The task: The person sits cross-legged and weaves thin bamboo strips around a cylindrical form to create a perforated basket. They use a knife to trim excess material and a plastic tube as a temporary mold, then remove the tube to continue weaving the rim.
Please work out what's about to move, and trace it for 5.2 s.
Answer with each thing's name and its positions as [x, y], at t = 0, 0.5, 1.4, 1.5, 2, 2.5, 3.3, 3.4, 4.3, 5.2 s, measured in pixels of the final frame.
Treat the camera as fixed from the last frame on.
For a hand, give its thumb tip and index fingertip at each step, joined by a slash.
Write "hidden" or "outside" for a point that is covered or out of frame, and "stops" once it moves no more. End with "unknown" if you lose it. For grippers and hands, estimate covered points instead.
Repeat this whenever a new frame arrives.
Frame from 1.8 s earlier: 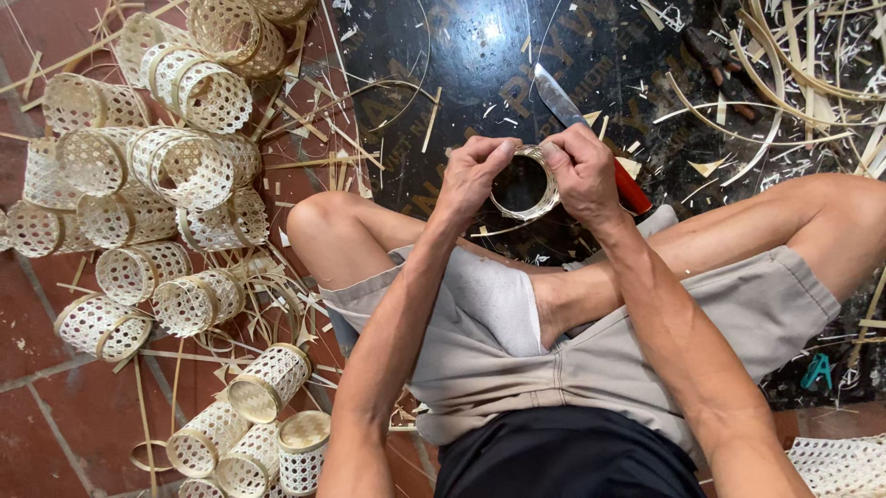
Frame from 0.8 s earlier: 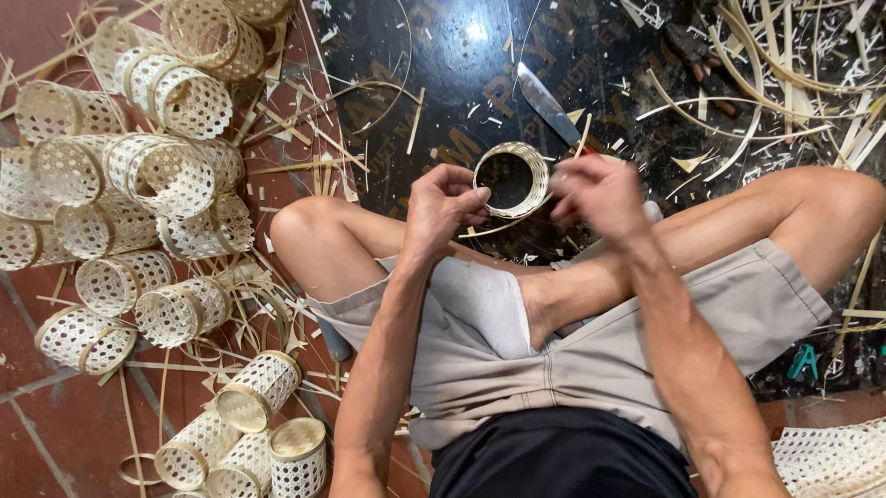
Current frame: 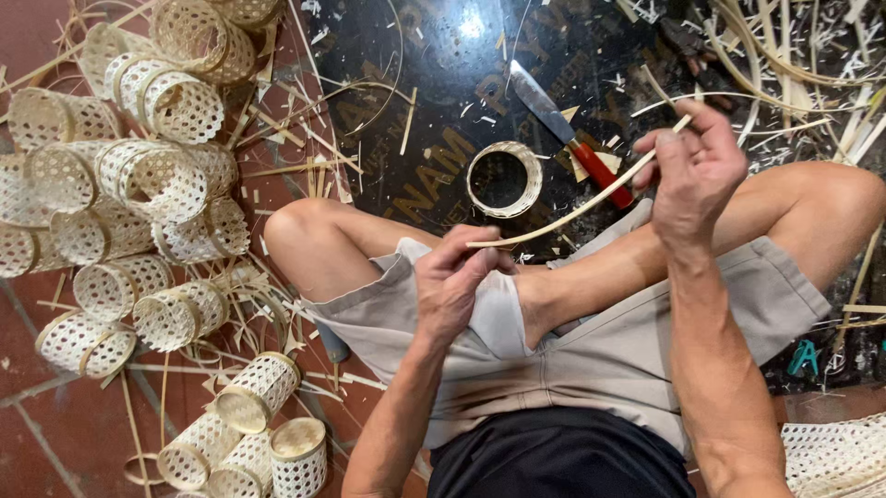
thin bamboo rim strip: [588, 205] [552, 261] [467, 186] [463, 172] [413, 224] [408, 255] [385, 274] [386, 273] [382, 275] [394, 266]
dark-handled pliers: [688, 53] [688, 53] [675, 34] [674, 32] [643, 155] [515, 246] [478, 294] [479, 294] [471, 294] [501, 259]
left hand: [494, 254]/[500, 237] [399, 249]/[431, 256] [441, 207]/[447, 189] [447, 188]/[454, 171] [453, 221]/[459, 205] [465, 240]/[468, 226] [448, 291]/[447, 288] [448, 291]/[446, 289] [438, 293]/[430, 285] [453, 254]/[460, 230]
right hand: [668, 130]/[671, 112] [645, 170]/[621, 170] [677, 72]/[681, 66] [676, 66]/[685, 53] [654, 203]/[632, 179] [545, 266]/[538, 250] [511, 317]/[505, 319] [510, 317]/[506, 320] [511, 306]/[519, 309] [535, 274]/[552, 267]

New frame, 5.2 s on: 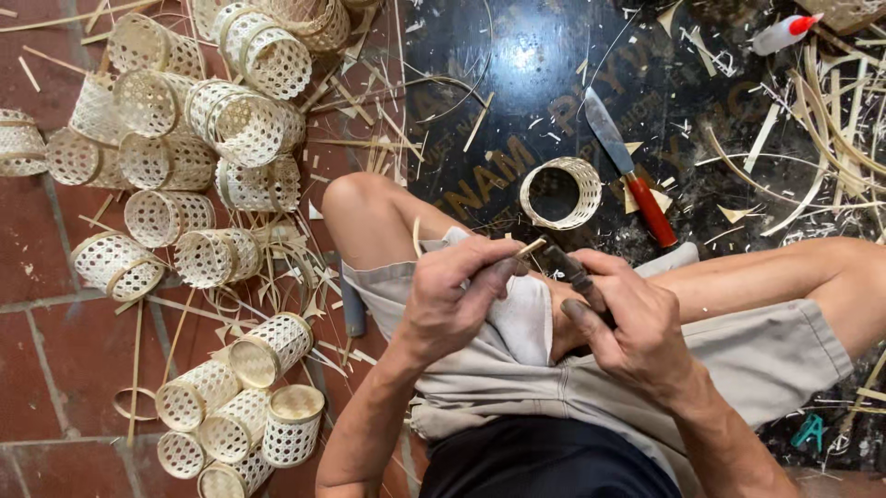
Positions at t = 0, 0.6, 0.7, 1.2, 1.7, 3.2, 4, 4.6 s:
thin bamboo rim strip: [450, 263] [440, 282] [440, 283] [436, 288] [434, 285] [547, 255] [602, 289] [564, 203]
dark-handled pliers: [574, 277] [563, 295] [561, 294] [551, 313] [564, 311] [687, 120] stops
left hand: [509, 264]/[521, 243] [524, 281]/[524, 266] [526, 284]/[526, 272] [516, 303]/[513, 303] [527, 302]/[520, 296] [368, 222]/[387, 218] [495, 367]/[505, 355] [519, 292]/[534, 271]
right hand: [576, 302]/[596, 298] [555, 314]/[577, 313] [555, 316]/[576, 312] [551, 342]/[569, 347] [560, 331]/[576, 322] [670, 227]/[640, 211] [682, 386]/[663, 367] [584, 304]/[574, 278]

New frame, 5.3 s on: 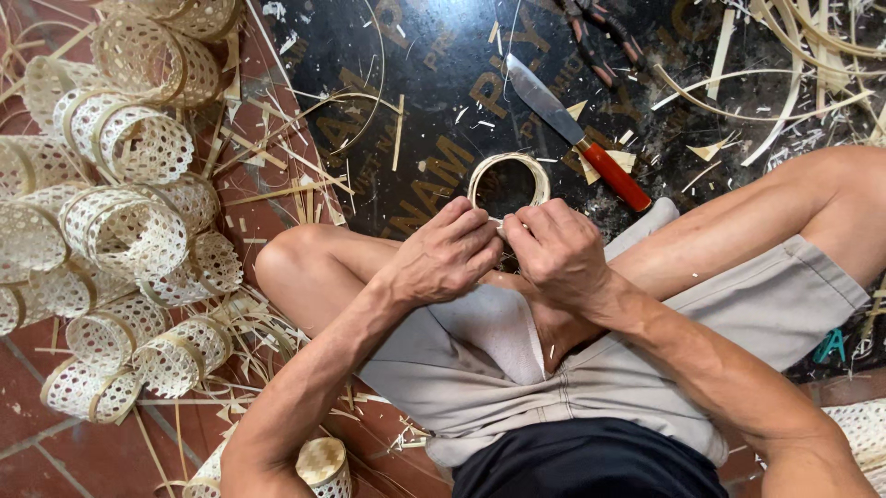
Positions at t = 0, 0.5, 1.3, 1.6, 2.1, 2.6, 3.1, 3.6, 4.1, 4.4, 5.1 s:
perforated woven bamboo cylinder: [508, 191] [509, 193] [497, 195] [497, 196] [504, 208] [456, 331] [459, 332] [460, 333] [471, 329] stops
thin bamboo rim strip: [508, 156] [508, 156] [494, 167] [490, 166] [501, 177] [469, 287] [469, 294] [467, 292] [482, 302] [482, 306] [481, 309]
left hand: [491, 266]/[499, 240] [492, 261]/[498, 242] [494, 246]/[501, 227] [489, 241]/[499, 227] [496, 263]/[499, 245] [473, 374]/[482, 355] [485, 391]/[475, 379] [477, 398]/[472, 382] [492, 390]/[480, 376] [497, 377]/[487, 355] [494, 371]/[483, 352]
right hand: [489, 256]/[511, 219] [515, 229]/[524, 226] [530, 244]/[520, 229] [525, 236]/[518, 227] [538, 248]/[531, 237] [523, 365]/[523, 350] [540, 368]/[521, 356] [536, 363]/[515, 351] [531, 362]/[529, 345] stops

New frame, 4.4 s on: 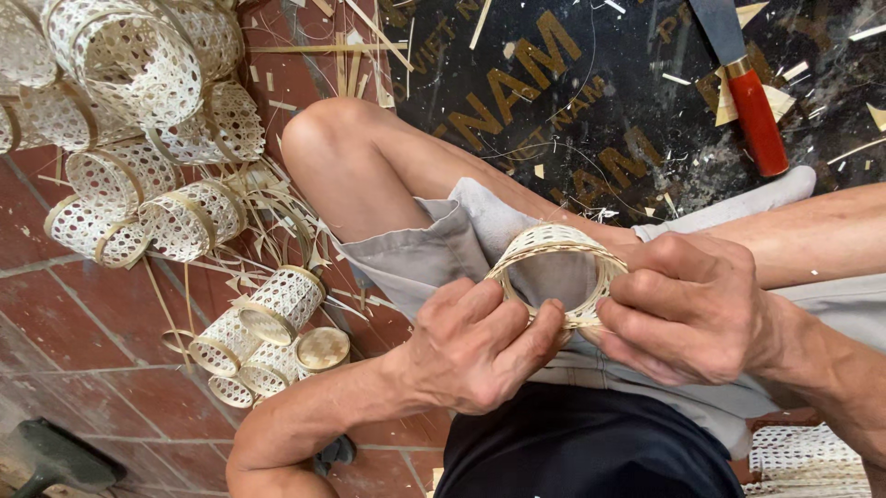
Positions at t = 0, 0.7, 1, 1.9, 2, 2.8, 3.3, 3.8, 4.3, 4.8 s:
perforated woven bamboo cylinder: [556, 277] [553, 281] [549, 286] [576, 107] [580, 108] [652, 100] stops
thin bamboo rim strip: [556, 246] [553, 249] [550, 242] [589, 64] [588, 73] outside outside [741, 83] [681, 28] [669, 71]
red-handled pruning shears: [803, 415] [803, 415] [803, 415] [803, 415] [803, 415] [803, 415] [803, 415] [836, 394] [690, 309] [781, 360]
left hand: [553, 330]/[553, 306] [550, 323]/[548, 301] [548, 344]/[555, 321] [576, 173]/[581, 160] [568, 179]/[575, 166] [504, 201]/[510, 192] [457, 128]/[458, 131] [684, 254]/[702, 246] [644, 260]/[652, 250] [568, 253]/[574, 241]
right hand: [598, 316]/[605, 303] [591, 321]/[600, 308] [604, 338]/[592, 314] [608, 159]/[619, 148] [600, 168]/[609, 150] outside [680, 317]/[763, 315] [795, 361]/[885, 329] [703, 320]/[742, 250] outside

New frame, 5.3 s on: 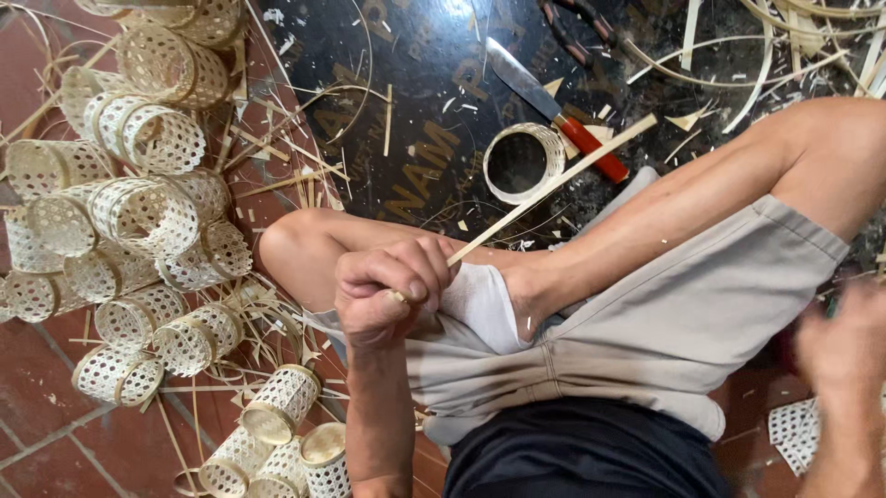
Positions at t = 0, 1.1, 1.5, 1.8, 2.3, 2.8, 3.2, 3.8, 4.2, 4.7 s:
perforated woven bamboo cylinder: [525, 163] [525, 163] [525, 163] [525, 163] [500, 177] [505, 176] [509, 183] [509, 190] [508, 188] [491, 226]
thin bamboo rim strip: [526, 205] [524, 196] [528, 217] [503, 164] [498, 151] [505, 152] [508, 162] [509, 166] [508, 164] [479, 178]
left hand: [396, 298]/[416, 294] [385, 275]/[400, 273] [411, 285]/[422, 279] [503, 259]/[507, 248] [495, 247]/[502, 226] [503, 243]/[507, 224] [499, 244]/[505, 227] [499, 243]/[508, 227] [498, 239]/[506, 226] [484, 226]/[479, 208]
right hand: [790, 309]/[823, 283] [677, 153]/[644, 113] [669, 197]/[635, 196] [573, 241]/[554, 229] [546, 226]/[533, 212] [521, 216]/[525, 214] [532, 225]/[534, 224] [537, 230]/[539, 223] [549, 226]/[540, 217] [521, 257]/[497, 187]

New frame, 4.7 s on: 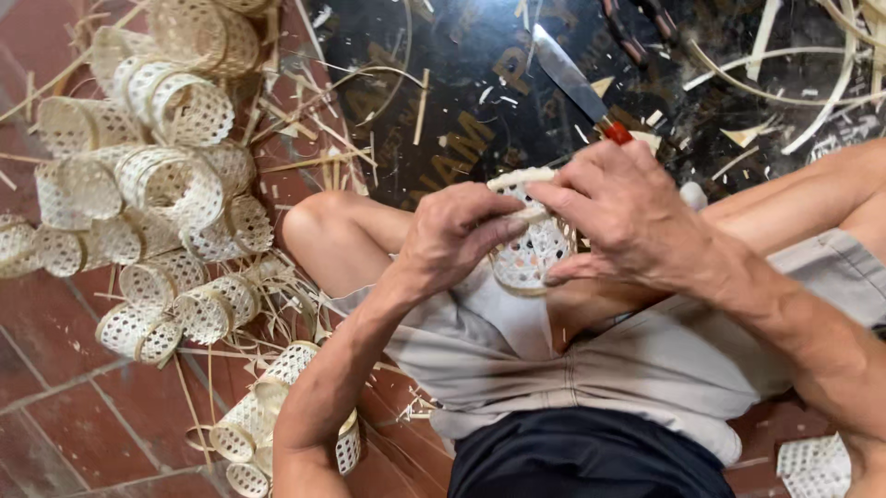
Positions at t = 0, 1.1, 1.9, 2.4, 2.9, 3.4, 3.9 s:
perforated woven bamboo cylinder: [530, 232] [464, 283] [441, 275] [439, 276] [444, 291] [451, 297] [450, 285]
thin bamboo rim strip: [523, 180] [494, 258] [470, 245] [472, 251] [480, 271] [482, 282] [476, 243]
left hand: [522, 231]/[519, 211] [496, 335]/[495, 310] [480, 316]/[475, 289] [470, 326]/[477, 294] [485, 353]/[485, 325] [497, 359]/[491, 333] [484, 328]/[475, 310]
right hand: [557, 268]/[542, 192] [532, 315]/[533, 303] [497, 299]/[505, 288] [507, 303]/[506, 293] [516, 331]/[512, 322] [525, 345]/[515, 328] [531, 318]/[505, 301]

